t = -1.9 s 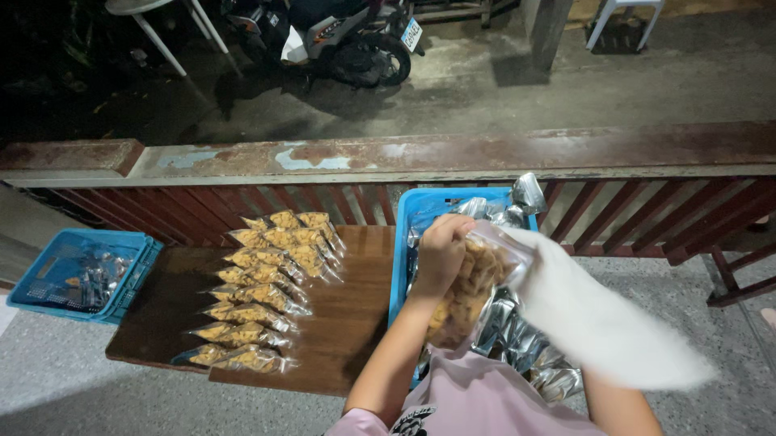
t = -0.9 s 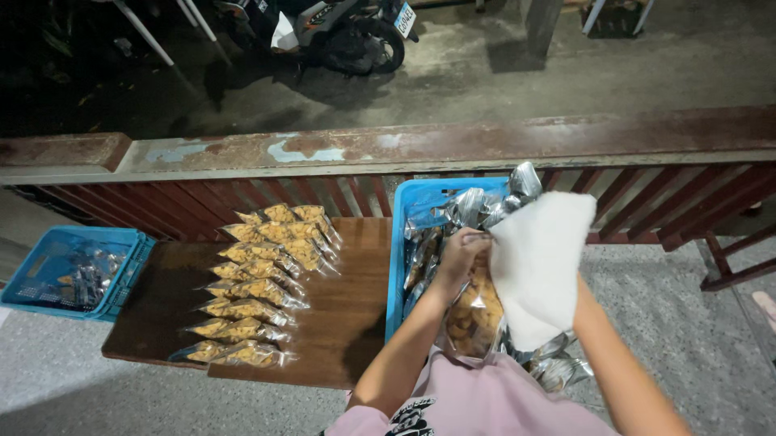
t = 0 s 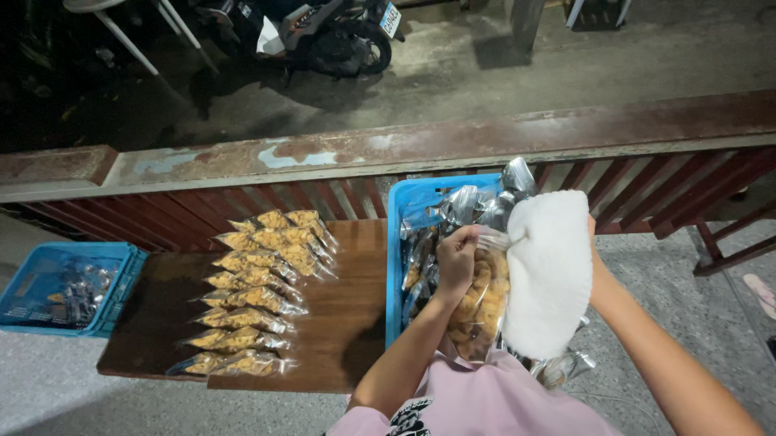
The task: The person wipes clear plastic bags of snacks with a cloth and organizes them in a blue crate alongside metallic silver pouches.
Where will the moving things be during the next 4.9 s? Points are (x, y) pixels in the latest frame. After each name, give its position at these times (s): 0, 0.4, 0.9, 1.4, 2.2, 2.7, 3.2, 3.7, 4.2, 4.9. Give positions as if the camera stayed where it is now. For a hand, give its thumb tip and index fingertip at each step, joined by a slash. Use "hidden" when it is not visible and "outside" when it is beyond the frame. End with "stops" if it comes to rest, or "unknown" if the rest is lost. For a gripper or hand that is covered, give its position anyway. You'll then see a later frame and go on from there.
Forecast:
white cloth: (548, 269) (522, 247) (540, 252) (528, 212) (506, 258) (513, 264) (515, 224) (488, 300) (477, 253) (462, 268)
clear snack bag: (480, 297) (475, 303) (477, 290) (459, 271) (461, 277) (464, 279) (472, 246) (484, 224) (462, 234) (458, 215)
left hand: (475, 231)/(485, 227) (479, 228)/(481, 238) (471, 221)/(480, 223) (453, 211)/(454, 215) (469, 225)/(470, 219) (477, 217)/(474, 223) (460, 176)/(459, 189) (448, 160)/(455, 154) (453, 233)/(469, 217) (463, 225)/(439, 204)
right hand: (513, 249)/(513, 229) (495, 271)/(490, 253) (510, 250)/(516, 236) (557, 215)/(534, 201) (483, 230)/(482, 220) (483, 226)/(483, 213) (513, 199)/(512, 190) (489, 232)/(504, 210) (485, 228)/(482, 202) (459, 266)/(469, 233)

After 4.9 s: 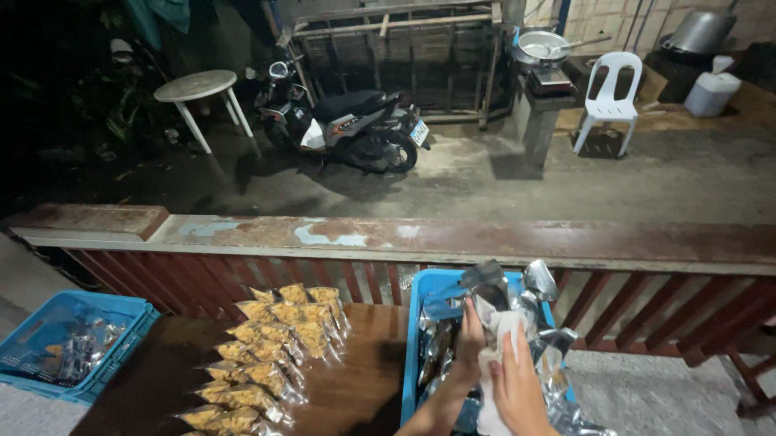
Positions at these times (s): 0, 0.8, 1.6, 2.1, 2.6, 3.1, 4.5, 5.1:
white cloth: (497, 363) (501, 335) (511, 376) (518, 358) (510, 340) (499, 393) (348, 348) (343, 342)
clear snack bag: (487, 309) (492, 304) (498, 322) (491, 308) (491, 315) (484, 312) (330, 339) (318, 353)
left hand: (492, 319)/(468, 295) (474, 305)/(500, 296) (467, 310)/(481, 307) (459, 302)/(469, 289) (494, 332)/(502, 314) (471, 299)/(486, 298) (293, 327)/(292, 315) (306, 341)/(289, 323)
right hand: (494, 361)/(506, 327) (504, 325)/(520, 293) (508, 348)/(525, 328) (504, 355)/(519, 326) (507, 316)/(515, 289) (491, 381)/(512, 352) (323, 322)/(321, 317) (359, 317)/(359, 308)

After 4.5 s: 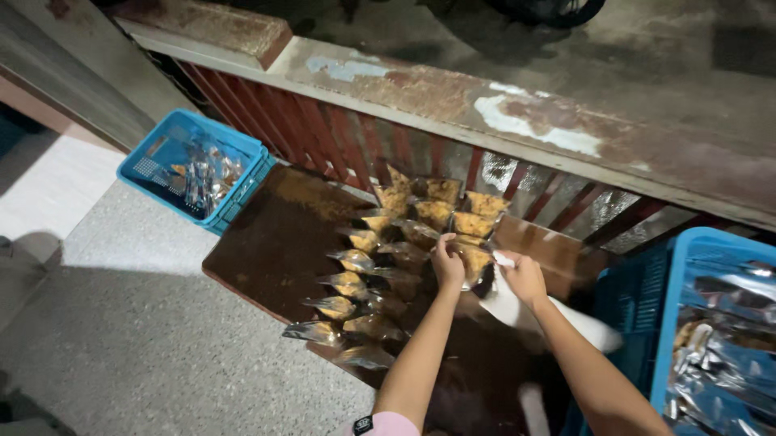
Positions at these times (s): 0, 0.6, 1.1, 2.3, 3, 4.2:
white cloth: (533, 309) (565, 325) outside outside outside outside
clear snack bag: (470, 260) (447, 272) stops
left hand: (452, 251)/(453, 237) (470, 277)/(449, 246) outside outside outside outside
right hand: (501, 262)/(497, 253) (606, 303)/(595, 281) outside outside outside outside

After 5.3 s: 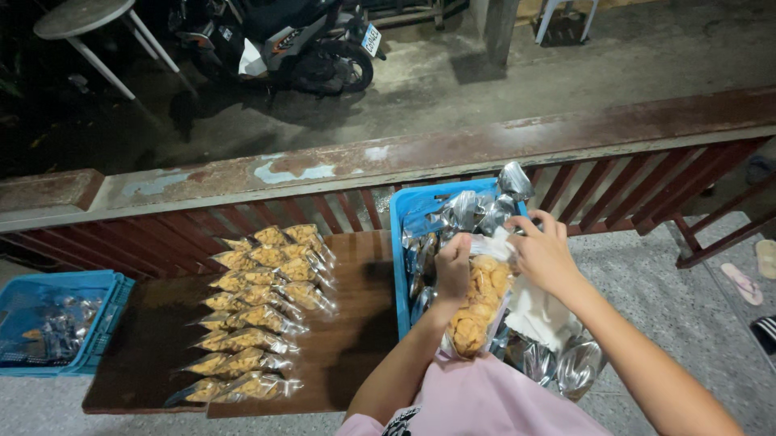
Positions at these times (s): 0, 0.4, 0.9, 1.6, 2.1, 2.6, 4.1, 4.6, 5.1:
white cloth: (531, 303) (524, 298) (533, 296) (503, 278) (510, 267) (512, 277) (490, 213) (466, 261) (467, 255)
clear snack bag: (479, 303) (484, 304) (476, 293) (464, 298) (471, 281) (469, 284) (484, 262) (458, 209) (460, 202)
left hand: (466, 236)/(475, 239) (471, 236)/(478, 241) (468, 229)/(476, 232) (490, 227)/(484, 226) (465, 218)/(478, 216) (460, 214)/(468, 212) (471, 244)/(476, 208) (441, 202)/(449, 205) (440, 198)/(465, 199)
right hand: (520, 255)/(508, 245) (507, 248)/(486, 241) (529, 246)/(519, 241) (494, 239)/(493, 225) (519, 241)/(517, 228) (513, 236)/(504, 216) (478, 193)/(479, 200) (470, 270)/(498, 220) (476, 251)/(501, 198)

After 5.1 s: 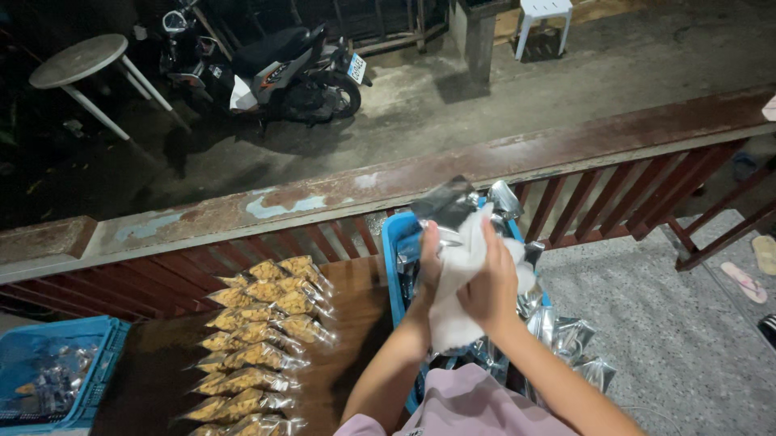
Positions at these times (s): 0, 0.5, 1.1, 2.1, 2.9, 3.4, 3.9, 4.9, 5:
white cloth: (461, 285) (482, 308) (473, 302) (469, 293) (491, 340) (491, 340) (491, 340) hidden hidden
clear snack bag: (451, 230) (451, 221) (457, 245) (455, 227) (459, 247) (421, 259) (333, 299) (308, 342) (311, 346)
left hand: (431, 228)/(455, 227) (408, 205)/(427, 206) (408, 251)/(441, 213) (430, 231)/(459, 215) (420, 218)/(447, 203) (380, 238)/(392, 247) (292, 293)/(290, 287) (285, 341)/(279, 338) (287, 345)/(281, 343)
right hand: (470, 279)/(489, 225) (484, 285)/(496, 266) (457, 290)/(488, 238) (473, 268)/(476, 215) (513, 322)/(497, 277) (449, 248)/(448, 243) (347, 289)/(346, 283) (318, 340)/(316, 334) (318, 336)/(316, 327)

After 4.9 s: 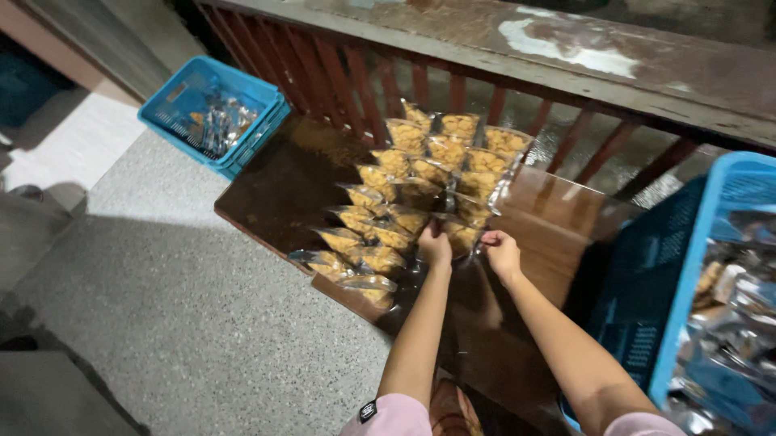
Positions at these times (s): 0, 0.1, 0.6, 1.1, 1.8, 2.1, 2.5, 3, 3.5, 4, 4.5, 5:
left hand: (446, 224)/(439, 215) (449, 232)/(441, 224) outside outside outside outside outside outside outside outside outside outside
right hand: (483, 246)/(484, 239) (492, 245)/(494, 233) outside outside outside unknown

